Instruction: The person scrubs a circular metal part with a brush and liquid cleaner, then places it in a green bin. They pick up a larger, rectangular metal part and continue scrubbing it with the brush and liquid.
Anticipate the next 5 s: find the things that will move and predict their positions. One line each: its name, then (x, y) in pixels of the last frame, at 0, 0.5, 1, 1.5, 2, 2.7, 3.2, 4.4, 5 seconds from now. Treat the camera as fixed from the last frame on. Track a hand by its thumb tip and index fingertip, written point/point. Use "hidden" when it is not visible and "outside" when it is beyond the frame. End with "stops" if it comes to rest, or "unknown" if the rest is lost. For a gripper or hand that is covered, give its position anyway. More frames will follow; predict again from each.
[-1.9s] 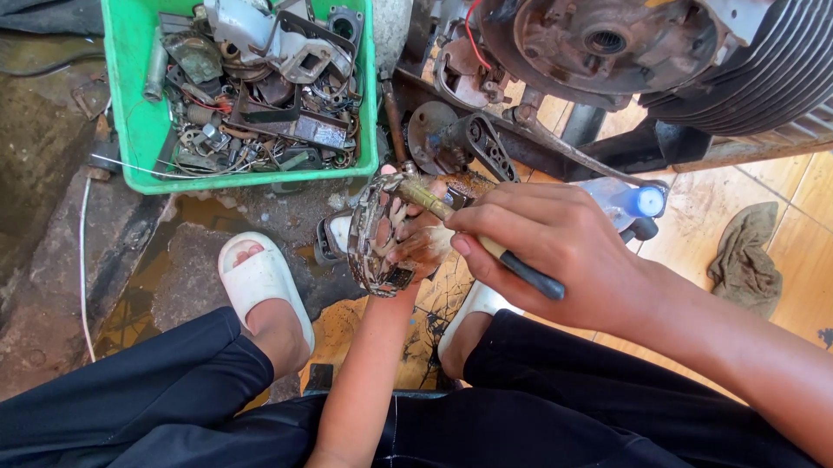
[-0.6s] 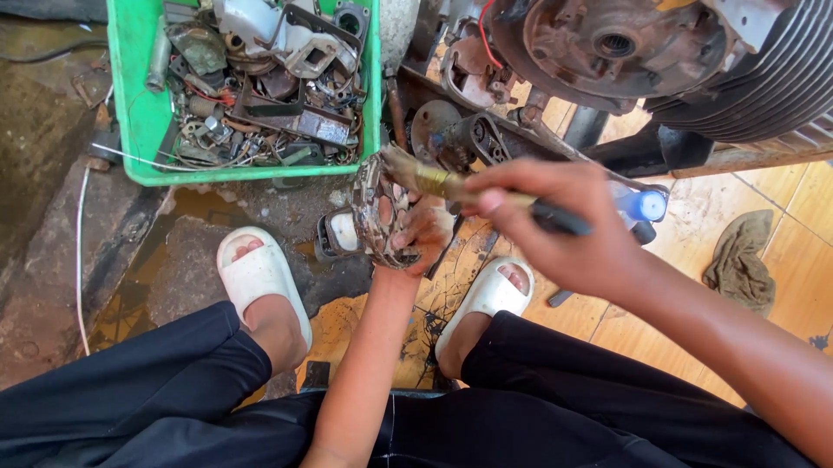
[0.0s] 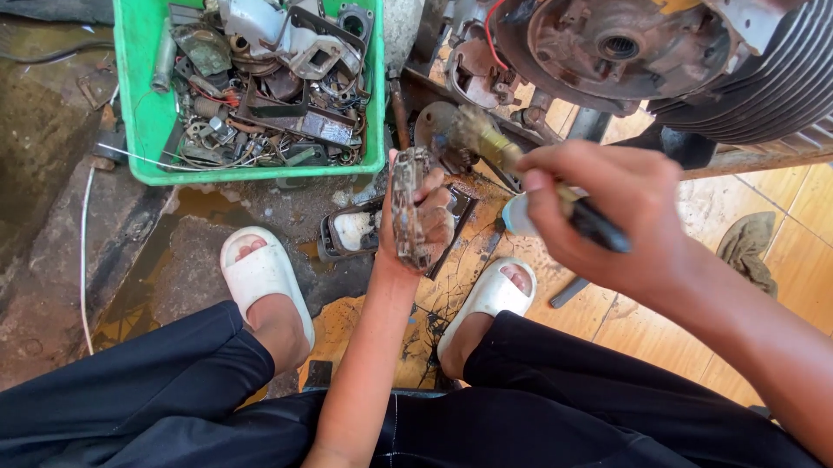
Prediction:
paintbrush with black-tipped wooden handle: (540, 179) (525, 213) (467, 219) (482, 187) (509, 175) (461, 170) (478, 197) (473, 226) (495, 239)
round metal clutch part with holes: (413, 209) (415, 204) (426, 183) (425, 189) (403, 179) (416, 181) (321, 155) (196, 43) (196, 43)
rectangular metal cover: (364, 229) (364, 229) (364, 229) (364, 229) (364, 229) (364, 229) (364, 229) (364, 229) (381, 233)
left hand: (394, 156)/(419, 195) (369, 163)/(383, 169) (334, 165)/(344, 152) (367, 193)/(368, 162) (296, 191)/(355, 180) (325, 185)/(366, 163) (265, 141)/(292, 151) (184, 79)/(170, 69) (376, 214)/(364, 213)
right hand: (530, 177)/(521, 180) (498, 206)/(493, 224) (463, 225)/(443, 224) (481, 180)/(462, 186) (510, 164)/(493, 176) (458, 174)/(445, 169) (467, 206)/(459, 201) (466, 228)/(463, 234) (482, 246)/(485, 251)

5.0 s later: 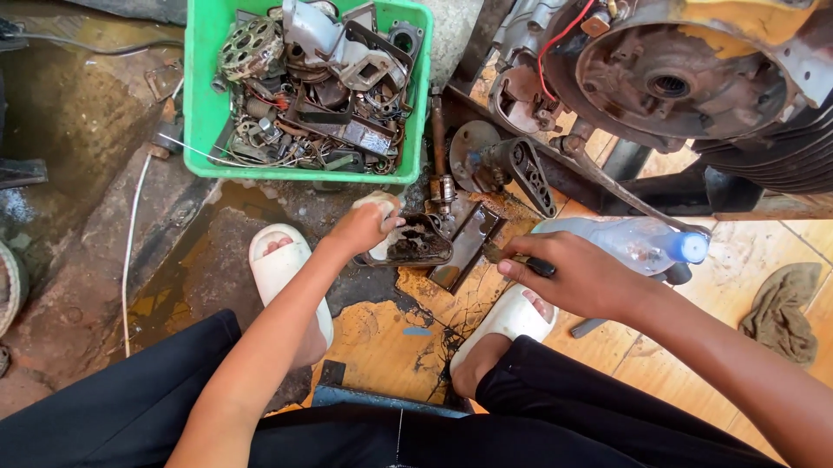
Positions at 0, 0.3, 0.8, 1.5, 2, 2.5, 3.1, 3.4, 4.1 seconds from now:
paintbrush with black-tipped wooden handle: (517, 260) (526, 265) (532, 268) (532, 271) (537, 255) (518, 240) (508, 274) (511, 280) (517, 287)
rectangular metal cover: (406, 242) (416, 241) (420, 230) (428, 219) (464, 240) (497, 232) (502, 228) (508, 239) (524, 250)
left hand: (401, 223)/(389, 220) (401, 225)/(388, 225) (391, 213)/(383, 215) (386, 202)/(379, 202) (435, 232)/(446, 236) (452, 183)/(497, 202) (459, 200)/(505, 225) (474, 211)/(501, 228) (471, 219)/(505, 236)
right hand: (503, 265)/(505, 271) (512, 266)/(512, 274) (515, 268)/(518, 281) (516, 271)/(519, 284) (528, 248)/(517, 253) (513, 247)/(500, 229) (497, 280)/(505, 296) (504, 298)/(514, 305) (508, 304)/(513, 311)

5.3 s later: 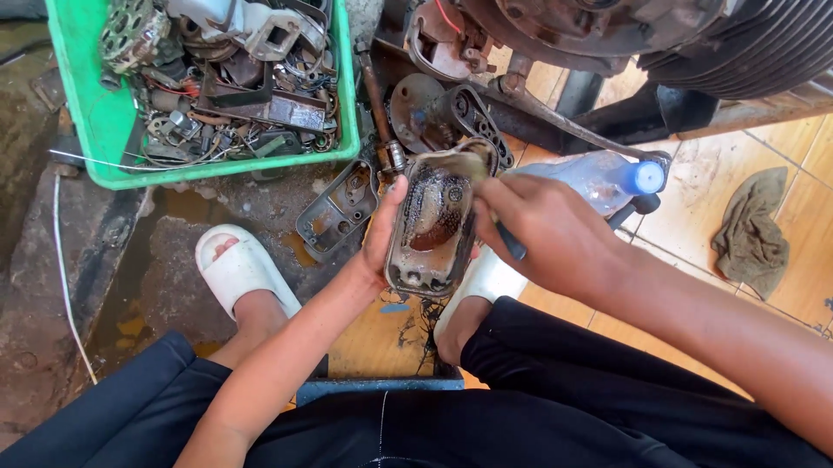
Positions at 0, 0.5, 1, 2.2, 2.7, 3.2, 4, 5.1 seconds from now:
paintbrush with black-tipped wooden handle: (495, 214) (456, 274) (478, 209) (481, 245) (485, 218) (478, 248) (495, 197) (402, 158)
rectangular metal cover: (436, 221) (446, 223) (437, 221) (440, 221) (437, 218) (436, 213) (424, 208) (330, 179)
left hand: (405, 176)/(464, 186) (419, 194)/(462, 216) (421, 170)/(466, 183) (411, 191)/(457, 206) (419, 188)/(454, 191) (409, 191)/(411, 186) (392, 181)/(450, 182) (281, 143)/(332, 81)
right hand: (475, 219)/(487, 218) (433, 274)/(440, 293) (465, 215)/(462, 211) (475, 255)/(481, 262) (482, 244)/(487, 241) (472, 260)/(471, 266) (494, 209)/(477, 198) (405, 153)/(389, 146)

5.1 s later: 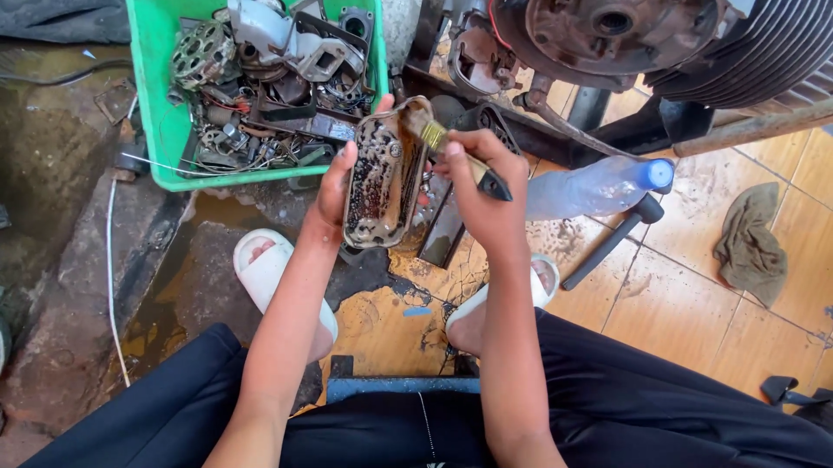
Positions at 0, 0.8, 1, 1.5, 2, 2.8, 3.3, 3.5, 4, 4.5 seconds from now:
paintbrush with black-tipped wooden handle: (456, 152) (417, 226) (424, 191) (413, 211) (416, 166) (430, 172) (414, 212) (439, 179) (437, 174) (399, 197)
rectangular metal cover: (385, 175) (380, 173) (374, 164) (368, 163) (373, 170) (383, 181) (388, 182) (398, 189) (399, 187) (383, 179)
left hand: (350, 143)/(390, 94) (345, 144)/(374, 103) (342, 142)/(369, 88) (349, 161)/(361, 95) (358, 155)/(376, 96) (359, 174)/(408, 118) (360, 144)/(399, 107) (372, 165)/(411, 119) (378, 148)/(412, 113) (346, 147)/(393, 109)
right hand: (459, 147)/(444, 143) (404, 225)/(397, 234) (417, 181)/(423, 197) (405, 207)/(404, 221) (402, 170)/(402, 156) (422, 160)/(417, 165) (388, 199)/(389, 222) (431, 169)/(426, 169) (426, 164)/(416, 150) (385, 191)/(374, 191)

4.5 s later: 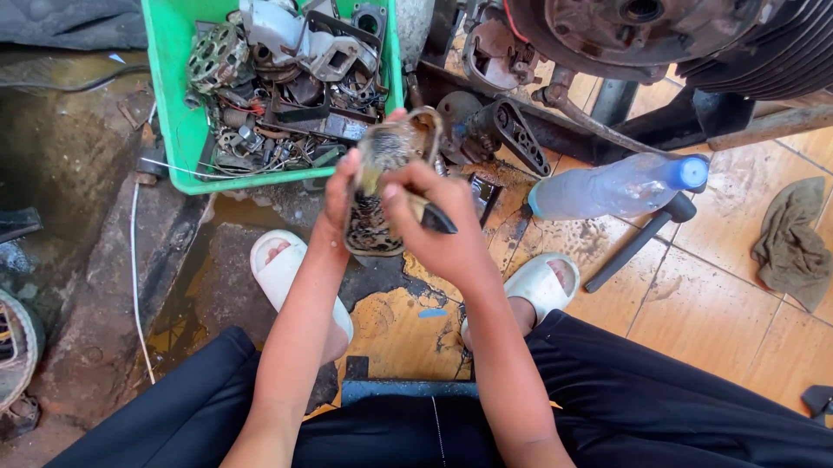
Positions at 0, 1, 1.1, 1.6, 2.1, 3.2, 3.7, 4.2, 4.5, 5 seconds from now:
paintbrush with black-tipped wooden handle: (406, 200) (521, 165) (528, 167) (519, 207) (481, 256) (499, 177) (497, 154) (495, 178) (486, 159) (502, 174)
rectangular metal cover: (391, 179) (435, 146) (440, 147) (433, 189) (440, 203) (449, 187) (445, 185) (443, 190) (440, 186) (444, 171)
left hand: (353, 148)/(401, 106) (371, 93)/(444, 63) (377, 101)/(447, 70) (404, 174)/(395, 87) (399, 195)/(408, 130) (424, 181)/(450, 154) (422, 173)/(419, 108) (418, 191)/(429, 194) (420, 180)/(412, 116) (419, 168)/(423, 92)
right hand: (391, 194)/(380, 194) (514, 140)/(492, 140) (513, 142)/(490, 146) (526, 191)/(515, 192) (486, 255)/(468, 259) (491, 195)/(487, 168) (498, 182)/(500, 141) (494, 180)/(479, 160) (487, 183)/(485, 148) (517, 181)/(505, 164)

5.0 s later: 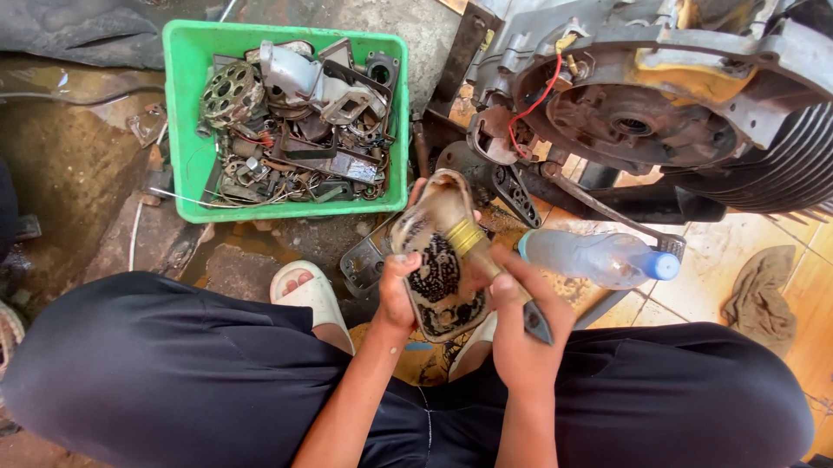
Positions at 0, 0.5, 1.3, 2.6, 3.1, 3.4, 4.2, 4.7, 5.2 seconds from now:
paintbrush with black-tipped wooden handle: (492, 266) (469, 295) (479, 286) (490, 289) (473, 303) (489, 290) (483, 317) (493, 311) (479, 301)
rectangular metal cover: (440, 256) (432, 254) (421, 249) (446, 262) (438, 253) (408, 236) (394, 236) (424, 245) (409, 236)
left hand: (418, 257)/(427, 178) (395, 258)/(409, 225) (392, 252)/(437, 206) (422, 252)/(441, 185) (407, 240)/(434, 205) (398, 250)/(361, 178) (385, 270)/(380, 274) (400, 259)/(390, 246) (402, 245)/(362, 179)
right hand: (504, 279)/(496, 254) (478, 302)/(461, 285) (478, 295)/(468, 275) (505, 290)/(479, 280) (470, 296)/(453, 301) (487, 293)/(479, 311) (466, 297)/(486, 328) (488, 289)/(486, 317) (463, 288)/(478, 309)

